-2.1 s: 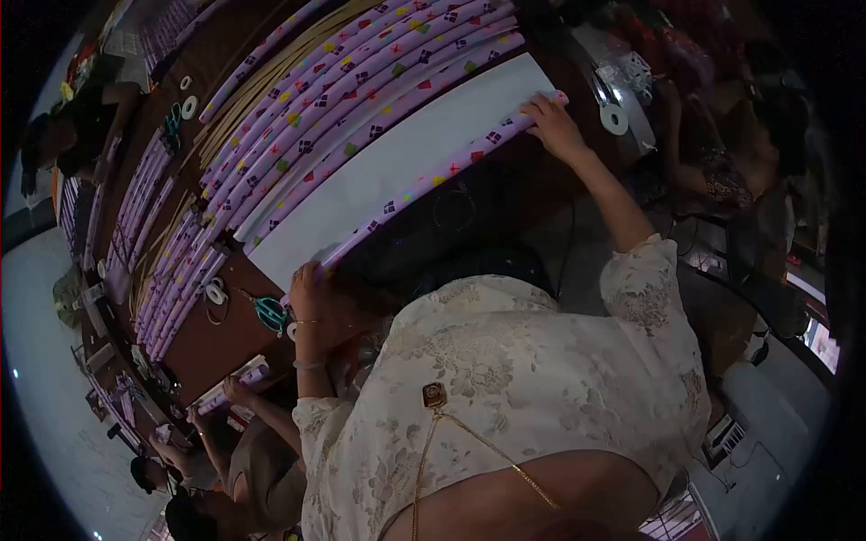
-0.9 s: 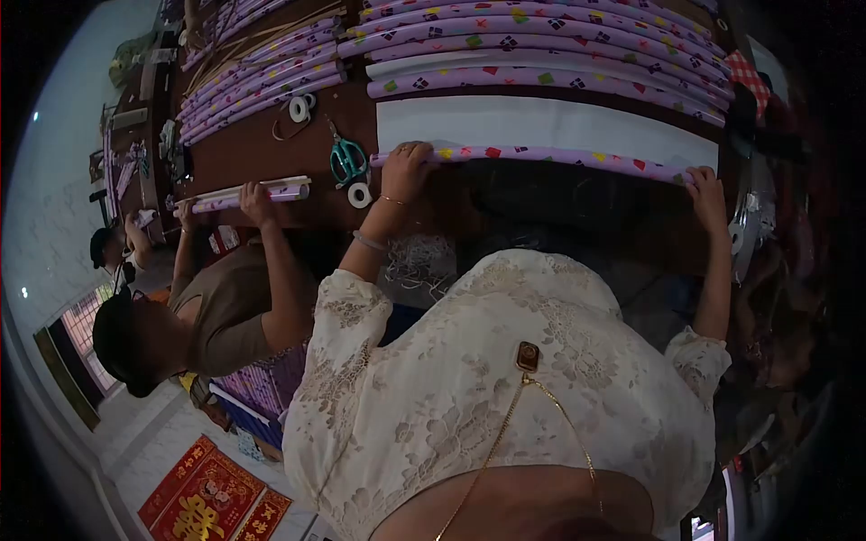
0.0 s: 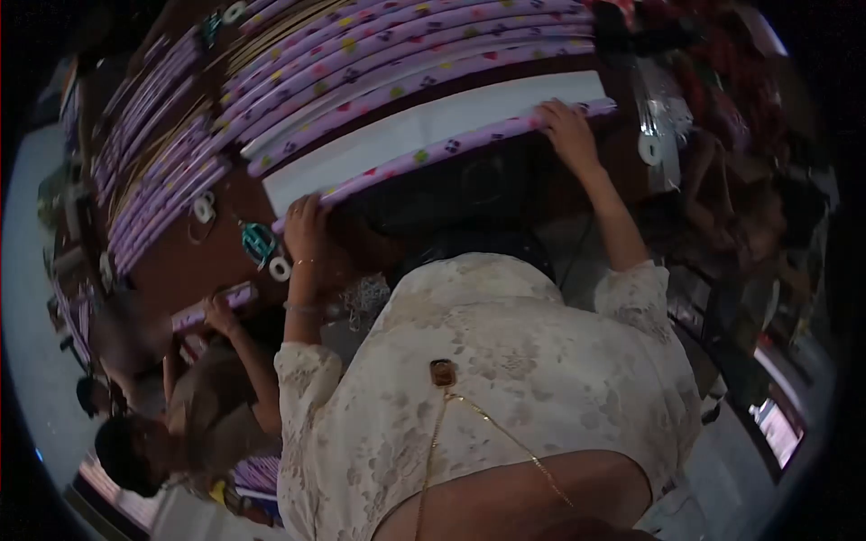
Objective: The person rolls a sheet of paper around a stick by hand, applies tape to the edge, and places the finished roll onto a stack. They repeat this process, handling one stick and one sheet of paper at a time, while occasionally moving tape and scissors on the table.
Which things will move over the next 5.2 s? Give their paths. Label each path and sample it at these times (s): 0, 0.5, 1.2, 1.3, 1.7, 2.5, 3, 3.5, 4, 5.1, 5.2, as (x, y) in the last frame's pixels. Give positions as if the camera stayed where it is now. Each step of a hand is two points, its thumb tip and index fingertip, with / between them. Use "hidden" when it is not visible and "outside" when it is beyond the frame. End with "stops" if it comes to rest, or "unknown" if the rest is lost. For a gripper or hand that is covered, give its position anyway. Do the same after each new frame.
purple patterned wrapping paper sheet, partly rolled: (436, 143) (453, 137) (420, 143) (416, 143) (326, 173) (303, 143) (364, 169) (378, 165) (375, 168) stops
left hand: (326, 209)/(317, 196) (332, 205)/(323, 189) (344, 162)/(361, 168) (340, 164)/(357, 168) (247, 200)/(258, 189) (177, 212)/(200, 194) (193, 194)/(176, 179) (210, 199)/(183, 182) (217, 216)/(183, 199) (206, 214)/(181, 198) (194, 212)/(177, 197)
right hand: (547, 129)/(541, 109) (548, 129)/(545, 111) (548, 119)/(542, 103) (553, 122)/(546, 104) (495, 149)/(497, 132) (578, 125)/(577, 111) (577, 156)/(551, 133) (566, 190)/(541, 146) (542, 178)/(522, 147) (527, 181)/(510, 175) (524, 177)/(511, 179)

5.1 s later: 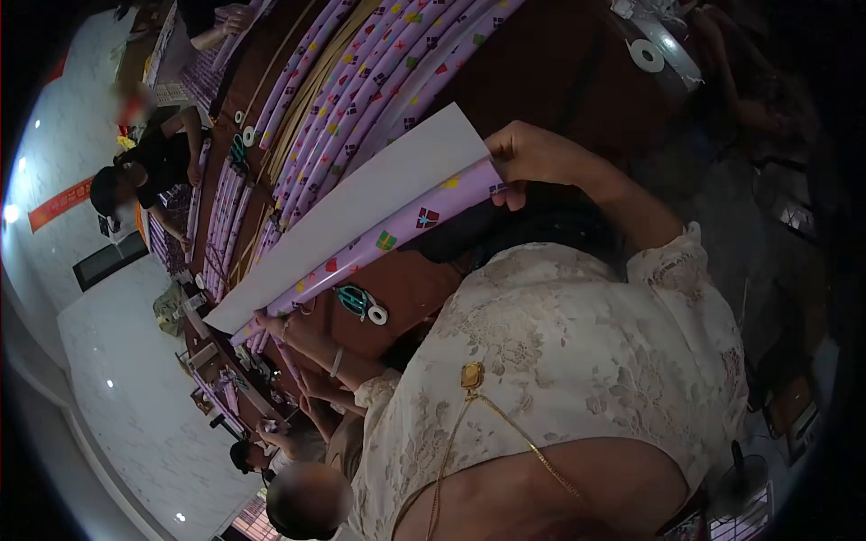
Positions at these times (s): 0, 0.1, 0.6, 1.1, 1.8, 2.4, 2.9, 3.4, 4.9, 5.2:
purple patterned wrapping paper sheet, partly rolled: (363, 235) (363, 230) (355, 236) (323, 244) (386, 191) (407, 175) (413, 173) (409, 178) (426, 172) (426, 174)
left hand: (274, 301)/(257, 295) (268, 302)/(256, 294) (261, 300)/(264, 287) (280, 286)/(291, 276) (360, 236)/(369, 234) (369, 259)/(359, 250) (370, 258)/(356, 245) (348, 265)/(341, 283) (383, 260)/(365, 250) (384, 262)/(372, 255)
right hand: (484, 178)/(471, 180) (485, 174)/(480, 181) (490, 160)/(483, 170) (415, 179)/(396, 162) (463, 135)/(442, 127) (481, 132)/(462, 123) (482, 132)/(467, 122) (482, 129)/(466, 122) (490, 134)/(474, 118) (490, 137)/(476, 119)

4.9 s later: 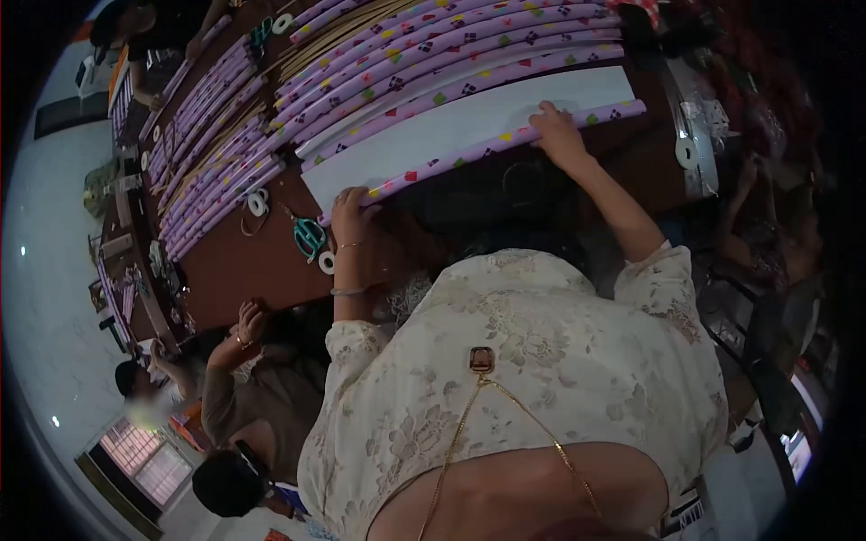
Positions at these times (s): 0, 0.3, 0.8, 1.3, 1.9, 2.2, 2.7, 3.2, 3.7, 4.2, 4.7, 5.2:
purple patterned wrapping paper sheet, partly rolled: (467, 142) (465, 145) (461, 150) (488, 142) (481, 140) (477, 139) (466, 144) (436, 153) (431, 156) (394, 161) stops
white tape roll: (686, 153) (686, 153) (686, 153) (686, 153) (683, 153) (689, 164) (611, 122) (517, 126) (469, 147) (442, 167) (441, 154) (417, 154)
left hand: (375, 205)/(362, 187) (375, 208)/(366, 195) (376, 205)/(367, 189) (373, 210)/(370, 195) (368, 203)/(368, 187) (366, 204)/(368, 188) (366, 206)/(367, 187) (371, 205)/(361, 186) (371, 204)/(363, 186) (418, 170)/(425, 173) (355, 180)/(348, 184) (318, 194)/(317, 199)
right hand: (538, 142)/(534, 121) (539, 144)/(537, 123) (551, 142)/(546, 124) (560, 144)/(555, 123) (674, 163)/(685, 155) (676, 152)/(686, 150) (632, 111)/(601, 103) (528, 107)/(504, 118) (481, 130)/(461, 144) (459, 163)/(467, 168) (431, 146)/(447, 154) (398, 159)/(425, 158)

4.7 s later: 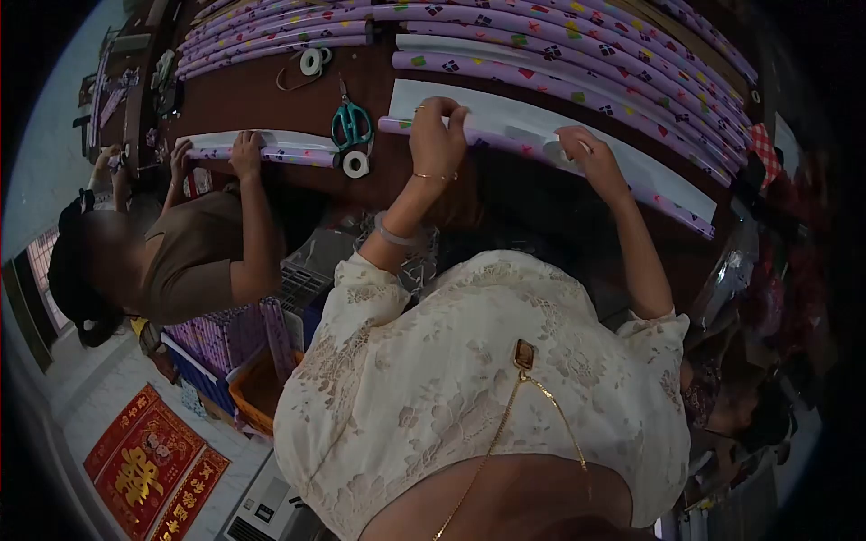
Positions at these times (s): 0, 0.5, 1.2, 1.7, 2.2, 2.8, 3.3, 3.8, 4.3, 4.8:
white tape roll: (564, 154) (539, 133) (534, 133) (536, 130) (636, 178) (650, 185) (645, 180) (639, 176) (634, 164) (632, 163)
left hand: (462, 111)/(453, 110) (398, 92)/(391, 96) (399, 97)/(394, 103) (401, 96)/(394, 100) (399, 96)/(390, 101) (399, 98)/(391, 101) (399, 97)/(393, 100) (402, 95)/(395, 100) (386, 95)/(374, 95) (562, 148)/(565, 137)
right hand: (561, 140)/(563, 154) (520, 125)/(538, 140) (516, 129)/(542, 146) (516, 125)/(543, 143) (623, 172)/(630, 180) (639, 177)/(656, 186) (638, 175)/(653, 179) (633, 171)/(648, 170) (630, 161)/(642, 159) (633, 158)/(643, 157)

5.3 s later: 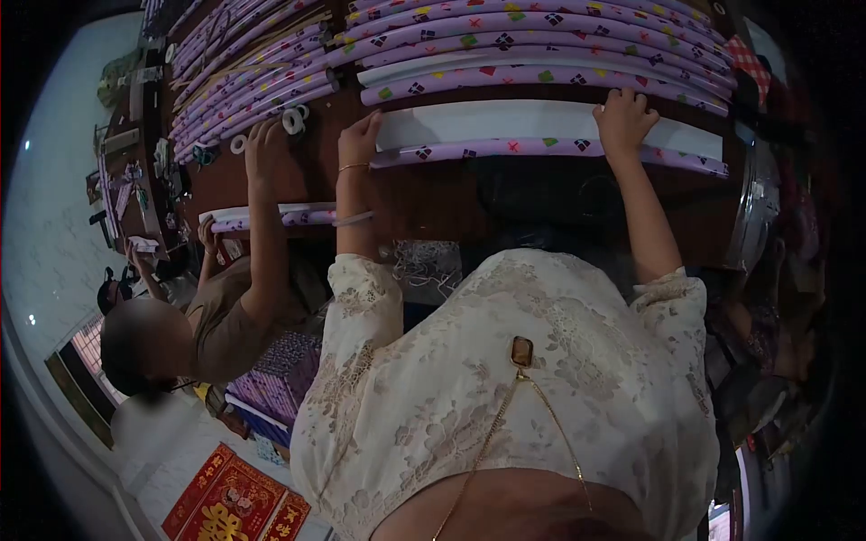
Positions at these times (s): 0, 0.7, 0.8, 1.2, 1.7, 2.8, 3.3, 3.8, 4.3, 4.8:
white tape roll: (604, 111) (600, 115) (601, 116) (645, 128) (731, 158) (727, 152) (722, 150) (746, 167) (745, 161) (744, 160)
left hand: (377, 115)/(377, 109) (578, 120)/(588, 114) (576, 124)/(586, 117) (573, 127)/(585, 116) (569, 127)/(585, 115) (577, 128)/(590, 115) (668, 142)/(669, 138) (682, 152)/(697, 142) (679, 152)/(698, 140) (682, 154)/(690, 146)
right hand: (604, 108)/(614, 103) (609, 107)/(615, 105) (600, 111)/(616, 105) (624, 124)/(651, 127) (716, 150)/(730, 157) (716, 148)/(735, 147) (713, 146)/(728, 144) (735, 165)/(747, 170) (736, 157)/(748, 164) (735, 157)/(747, 161)

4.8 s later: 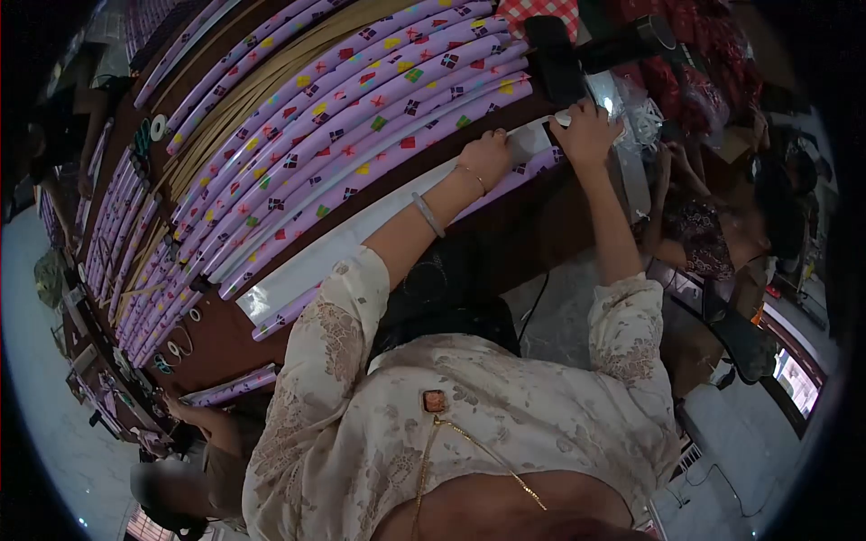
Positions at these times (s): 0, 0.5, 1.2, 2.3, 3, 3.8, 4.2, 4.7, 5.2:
purple patterned wrapping paper sheet, partly rolled: (392, 214) (392, 214) (392, 214) (392, 214) (392, 214) (374, 224) (360, 222) (369, 221) (370, 224)
white tape roll: (564, 119) (574, 126) (575, 119) hidden (570, 131) (559, 147) stops
left hand: (495, 162)/(500, 146) (534, 127)/(530, 118) (540, 126)/(533, 123) (536, 124)/(535, 121) (339, 221)/(338, 210) (302, 297)/(300, 284) (296, 306)/(285, 295) (298, 300)/(293, 291) (298, 305)/(296, 292)
right hand: (556, 120)/(573, 113) (562, 133)/(578, 128) (554, 128)/(549, 118) (554, 129)/(553, 121) (555, 122)/(562, 94) (500, 191)/(491, 176) (493, 185)/(484, 168) (490, 188)/(479, 171) (489, 191)/(482, 177)

